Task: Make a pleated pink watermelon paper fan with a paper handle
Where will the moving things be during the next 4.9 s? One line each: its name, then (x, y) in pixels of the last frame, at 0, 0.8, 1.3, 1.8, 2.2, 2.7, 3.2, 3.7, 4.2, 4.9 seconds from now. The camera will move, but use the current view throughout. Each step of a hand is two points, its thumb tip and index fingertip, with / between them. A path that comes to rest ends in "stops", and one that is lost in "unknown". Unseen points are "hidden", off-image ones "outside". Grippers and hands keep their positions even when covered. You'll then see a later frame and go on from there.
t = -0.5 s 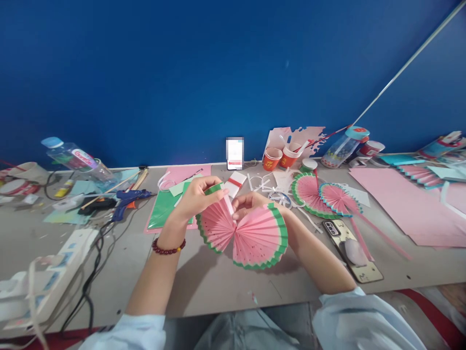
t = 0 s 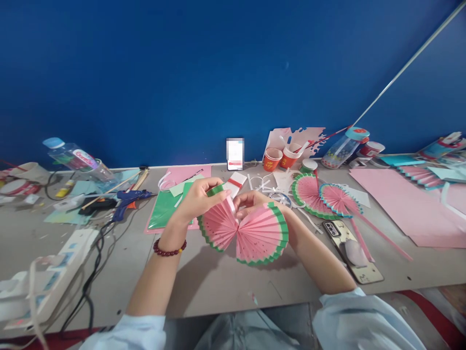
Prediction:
pleated pink watermelon paper fan: (241, 227) (242, 224) (239, 223) (238, 225) (241, 228) (241, 227) (241, 218) (242, 219) (243, 218) (242, 214)
white tape backing strip: (231, 203) (236, 201) (232, 204) (234, 202) (240, 208) (240, 208) (241, 205) (243, 205) (243, 205) hidden
left hand: (227, 193)/(215, 198) (232, 194)/(220, 200) (229, 191)/(216, 198) (230, 190)/(229, 191) (237, 196)/(236, 196) (236, 197)/(239, 199) (235, 192)/(240, 194) (238, 195)/(243, 197) (237, 197)/(244, 197) (239, 197)/(247, 199)
right hand: (235, 218)/(235, 214) (234, 203)/(238, 210) (238, 219)/(237, 215) (236, 218)/(237, 213) (240, 198)/(242, 198) (240, 194)/(241, 194) (249, 194)/(242, 193) (248, 194)/(240, 193) (248, 194)/(241, 194) (251, 196)/(244, 196)

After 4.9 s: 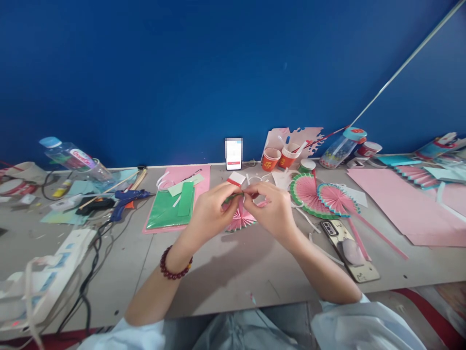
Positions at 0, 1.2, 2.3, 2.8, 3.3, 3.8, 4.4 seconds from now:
left hand: (238, 197)/(245, 199) (240, 196)/(244, 198) (236, 195)/(241, 194) (233, 191)/(239, 190) (234, 193)/(240, 193) stops

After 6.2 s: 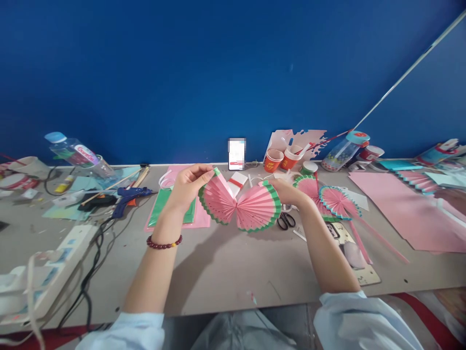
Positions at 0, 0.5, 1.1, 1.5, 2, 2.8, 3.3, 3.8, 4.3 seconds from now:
pleated pink watermelon paper fan: (237, 205) (244, 224) (242, 231) (241, 231) (240, 229) (244, 234) (241, 228) (243, 215) (241, 205)
left hand: (215, 172)/(213, 171) (227, 179)/(224, 181) (231, 183)/(229, 183) (230, 181)/(228, 182) (226, 179)/(225, 179) (229, 181)/(231, 179) (249, 198)/(250, 200) (245, 196)/(248, 194) (233, 193)/(238, 190)
right hand: (264, 195)/(259, 194) (265, 208)/(254, 206) (260, 219)/(258, 216) (254, 223)/(254, 221) (252, 213)/(248, 214) (267, 218)/(260, 215) (257, 204)/(255, 200) (252, 189)/(251, 189) (256, 185)/(248, 183)

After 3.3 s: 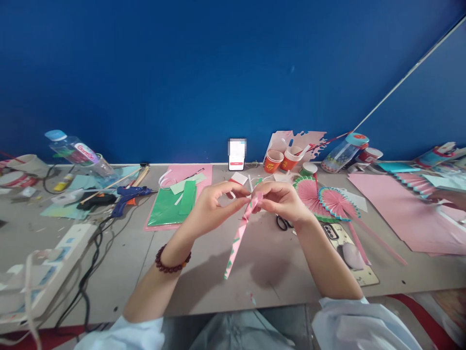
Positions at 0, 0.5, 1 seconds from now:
pleated pink watermelon paper fan: (242, 228) (244, 215) (241, 206)
left hand: (250, 199)/(250, 200) (246, 196)/(249, 195) (234, 193)/(238, 190)
right hand: (258, 205)/(255, 201) (252, 190)/(252, 189) (256, 185)/(248, 183)

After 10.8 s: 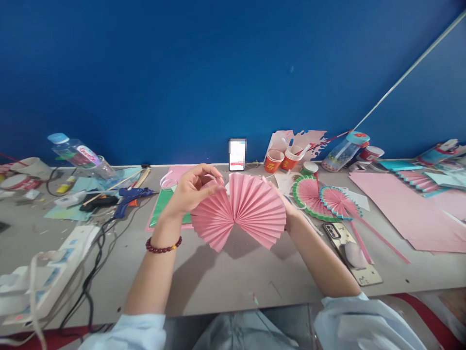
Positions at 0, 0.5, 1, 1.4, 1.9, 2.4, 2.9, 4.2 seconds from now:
pleated pink watermelon paper fan: (237, 214) (241, 193) (243, 191) (245, 189) (246, 187) (247, 193) (249, 205) (244, 200)
left hand: (224, 188)/(218, 178) (234, 185)/(231, 179) (238, 187)/(238, 182) (238, 187)/(238, 182) (240, 187)/(239, 182) (239, 192)/(239, 173) (235, 198)/(241, 194) (230, 191)/(235, 197)
right hand: (264, 178)/(252, 186) (249, 195)/(245, 194) (247, 194)/(243, 196) (247, 194)/(242, 195) (248, 194)/(243, 194) (253, 192)/(249, 197) (250, 197)/(248, 201) (248, 195)/(249, 201)

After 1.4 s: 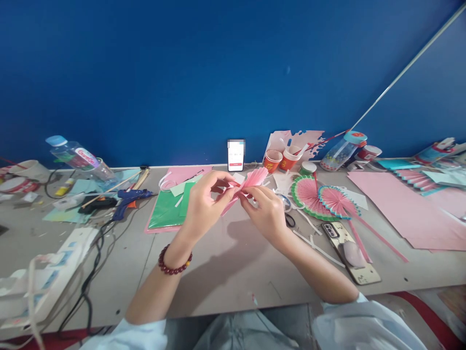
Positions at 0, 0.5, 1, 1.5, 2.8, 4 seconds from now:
pleated pink watermelon paper fan: (242, 190) (244, 188) (245, 194) (247, 206) (242, 201) (238, 201)
left hand: (235, 187)/(235, 183) (237, 188)/(236, 182) (236, 192)/(236, 173) (233, 198)/(239, 194) (228, 192)/(233, 197) (229, 187)/(231, 185)

